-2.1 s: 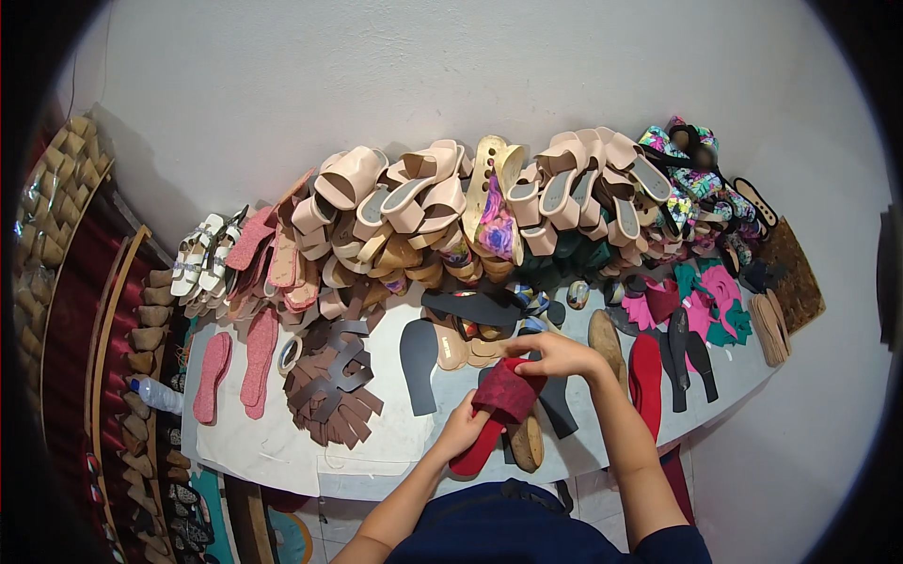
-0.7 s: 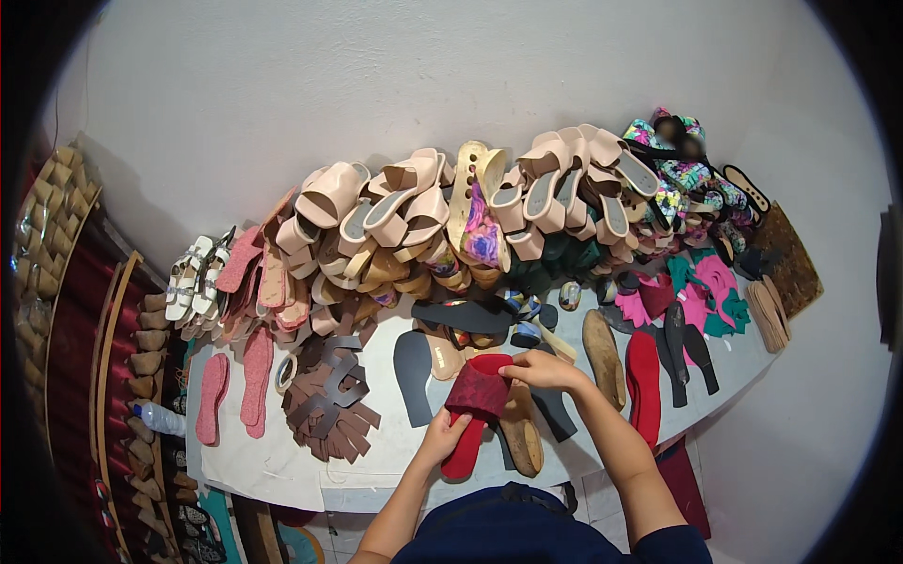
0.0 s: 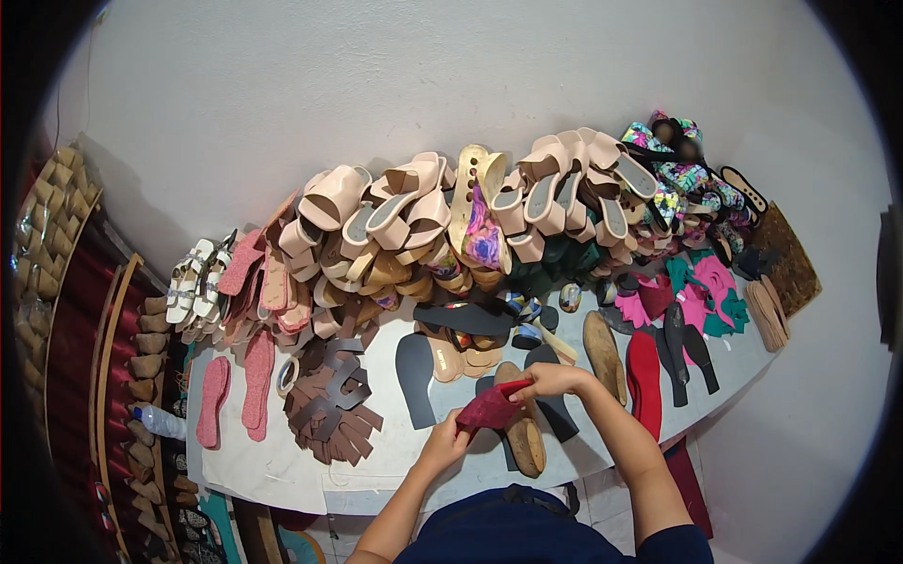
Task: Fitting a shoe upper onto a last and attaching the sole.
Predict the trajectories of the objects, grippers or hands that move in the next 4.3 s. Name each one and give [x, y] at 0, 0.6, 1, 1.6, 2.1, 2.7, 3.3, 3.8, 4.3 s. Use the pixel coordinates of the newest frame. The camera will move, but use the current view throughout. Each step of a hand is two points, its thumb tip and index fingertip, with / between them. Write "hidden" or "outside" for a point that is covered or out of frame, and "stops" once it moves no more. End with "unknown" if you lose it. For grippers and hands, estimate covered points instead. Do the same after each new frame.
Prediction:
left hand: [470, 427]/[468, 411] [474, 420]/[469, 409] [479, 423]/[475, 410] [482, 420]/[479, 408] [481, 415]/[480, 401] [476, 408]/[479, 400] [471, 404]/[475, 396] [479, 409]/[484, 402] [482, 406]/[477, 398]
right hand: [513, 400]/[514, 396] [514, 393]/[520, 391] [516, 397]/[519, 393] [516, 391]/[508, 382] [521, 391]/[500, 372] [503, 365]/[487, 356] [508, 358]/[491, 357] [512, 344]/[481, 351] [516, 342]/[507, 362]

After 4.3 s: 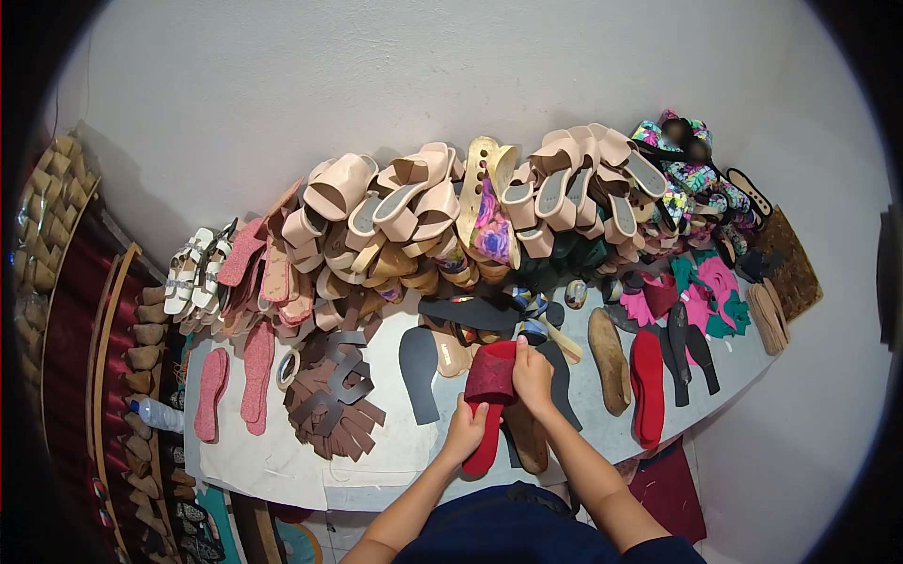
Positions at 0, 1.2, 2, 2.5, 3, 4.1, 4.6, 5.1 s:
red sandal with maroon strap: [487, 402] [481, 397] [485, 394] [490, 390] [472, 388] [427, 389] [437, 398] [463, 403]
left hand: [486, 402]/[481, 394] [479, 396]/[485, 389] [478, 397]/[484, 391] [479, 397]/[476, 391] [461, 396]/[458, 393] [437, 397]/[444, 393] [439, 401]/[455, 404] [472, 414]/[485, 417]
right hand: [522, 339]/[512, 358] [515, 358]/[505, 356] [496, 389]/[491, 385] [502, 384]/[497, 380] [480, 393]/[475, 393] [444, 413]/[440, 388] [457, 405]/[447, 385] [493, 337]/[493, 323]

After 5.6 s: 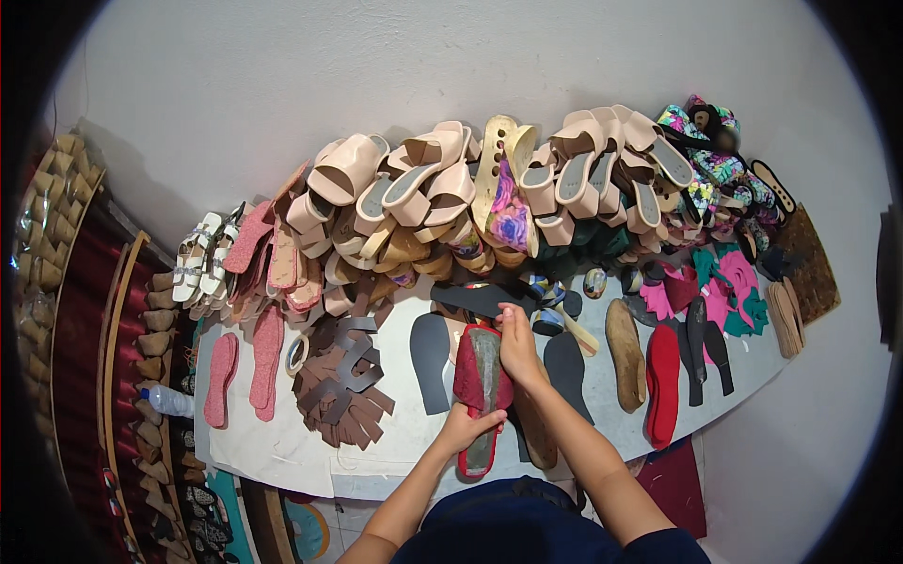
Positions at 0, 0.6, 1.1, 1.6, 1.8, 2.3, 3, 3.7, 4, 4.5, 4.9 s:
red sandal with maroon strap: [481, 395] [485, 397] [487, 401] [491, 408] [491, 406] [494, 406] [487, 413] [493, 415] [496, 402] [477, 401] [447, 384]
left hand: [502, 412]/[501, 404] [503, 413]/[504, 410] [505, 416]/[506, 417] [513, 419]/[510, 425] [510, 421]/[508, 424] [514, 425]/[509, 431] [512, 424]/[510, 422] [497, 404]/[512, 423] [492, 395]/[513, 413] [473, 389]/[496, 406] [437, 377]/[467, 383]
right hand: [506, 313]/[499, 308] [513, 313]/[514, 306] [508, 315]/[507, 313] [467, 342]/[469, 332] [468, 338]/[470, 334] [478, 328]/[488, 341] [471, 350]/[474, 338] [474, 354]/[477, 339] [531, 294]/[508, 295] [479, 360]/[484, 343] [506, 315]/[506, 310]

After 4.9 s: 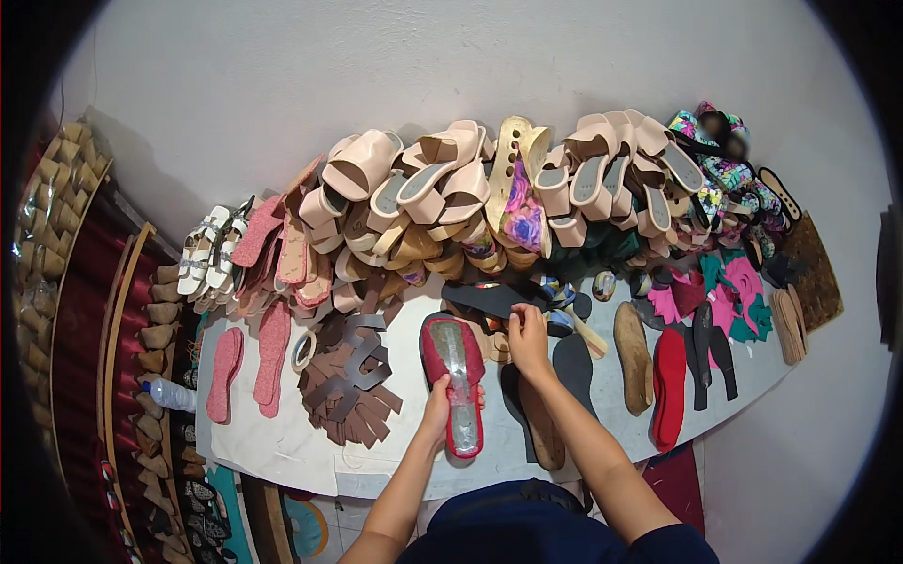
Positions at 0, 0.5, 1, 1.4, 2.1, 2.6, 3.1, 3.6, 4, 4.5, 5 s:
red sandal with maroon strap: [457, 382] [411, 390] [409, 393] [441, 387] [467, 423] [473, 415] [466, 396] [471, 394] [499, 392] stops
black rubber sole: [494, 299] [494, 299] [494, 299] [484, 306] [490, 392] [495, 396] [487, 389] [494, 389] [521, 397] [530, 391] [532, 390]
left hand: [447, 375]/[477, 382] [402, 390]/[430, 388] [401, 395]/[428, 392] [435, 389]/[463, 387] [472, 400]/[491, 400] [471, 394]/[498, 388] [463, 382]/[492, 378] [497, 395]/[506, 391] [527, 412]/[525, 410] [537, 423]/[534, 399] [538, 426]/[542, 402]
right hand: [519, 314]/[518, 310] [469, 337]/[466, 326] [446, 352]/[435, 325] [496, 314]/[481, 293] [505, 423]/[487, 418] [511, 428]/[496, 418] [509, 428]/[489, 414] [538, 405]/[522, 394] [537, 320]/[535, 321] [531, 303]/[537, 314] [530, 293]/[535, 312]

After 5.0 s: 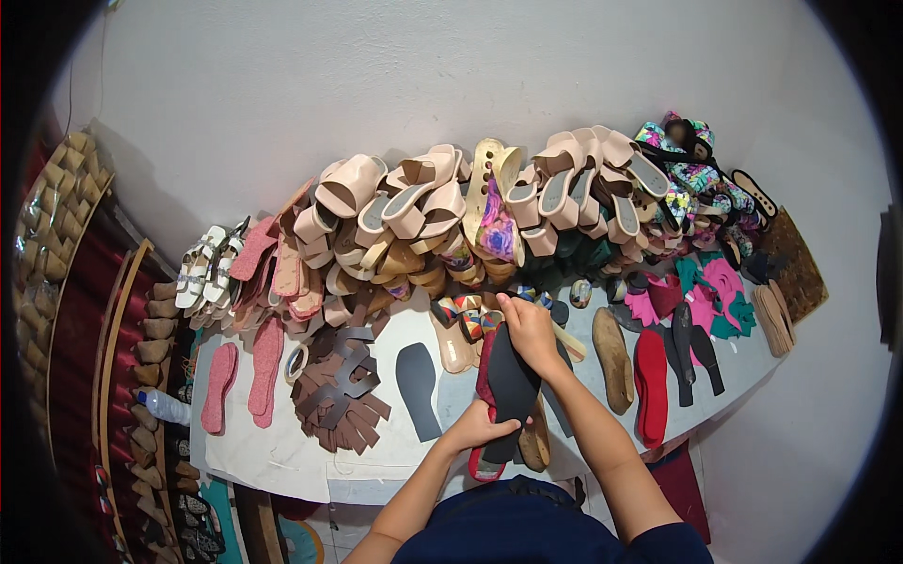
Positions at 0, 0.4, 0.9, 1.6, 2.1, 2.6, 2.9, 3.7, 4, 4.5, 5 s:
left hand: [519, 423]/[522, 401] [515, 429]/[522, 413] [517, 436]/[527, 417] [486, 441]/[505, 423] [489, 442]/[517, 420] [488, 437]/[499, 424] [478, 423]/[481, 402] [484, 423]/[478, 404] [471, 408]/[487, 410] [468, 407]/[495, 398] [468, 399]/[508, 407]
right hand: [503, 297]/[510, 316] [498, 294]/[507, 315] [516, 295]/[519, 328] [515, 289]/[512, 326] [506, 309]/[506, 338] [524, 298]/[511, 334] [525, 310]/[519, 342] [504, 341]/[515, 343] [500, 338]/[497, 336] [500, 338]/[491, 335] [494, 341]/[487, 335]

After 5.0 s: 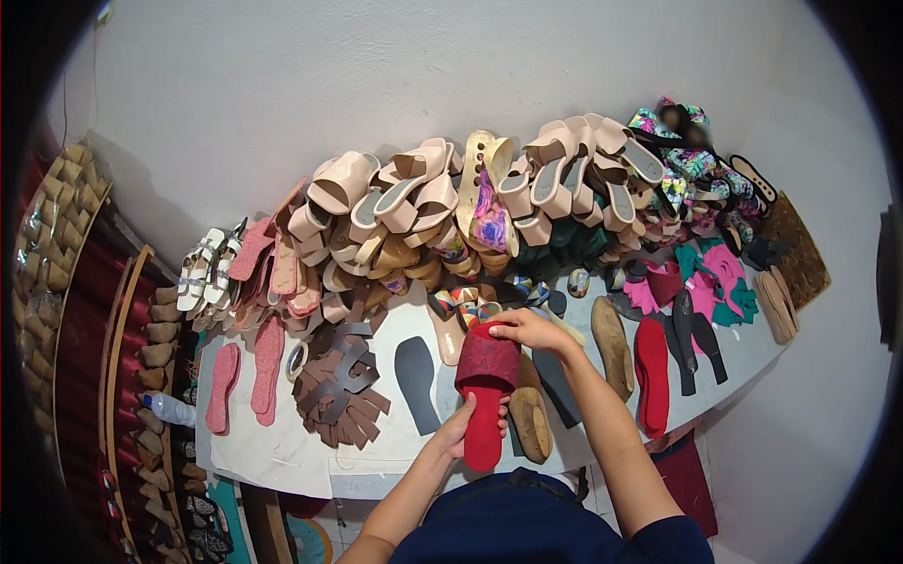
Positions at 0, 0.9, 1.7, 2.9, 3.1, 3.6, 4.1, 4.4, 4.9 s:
red sandal with maroon strap: [485, 392] [489, 388] [455, 365] [418, 414] [420, 418] [428, 426] [454, 416] [451, 406] [468, 397]
patterned block heel: [577, 282] [577, 282] [579, 280] [486, 465] [485, 473] [478, 475] stops
left hand: [466, 391]/[507, 399] [490, 405]/[488, 393] [458, 386]/[454, 375] [424, 434]/[419, 420] [428, 437]/[422, 424] [437, 444]/[432, 432] [461, 436]/[455, 424] [456, 424]/[452, 413] [466, 431]/[461, 421]
right hand: [490, 332]/[484, 327] [498, 330]/[497, 329] [574, 293]/[593, 273] [495, 448]/[482, 423] [486, 464]/[477, 446] [485, 472]/[497, 452] [476, 361]/[459, 369] [473, 344]/[458, 357] [466, 335]/[464, 334]

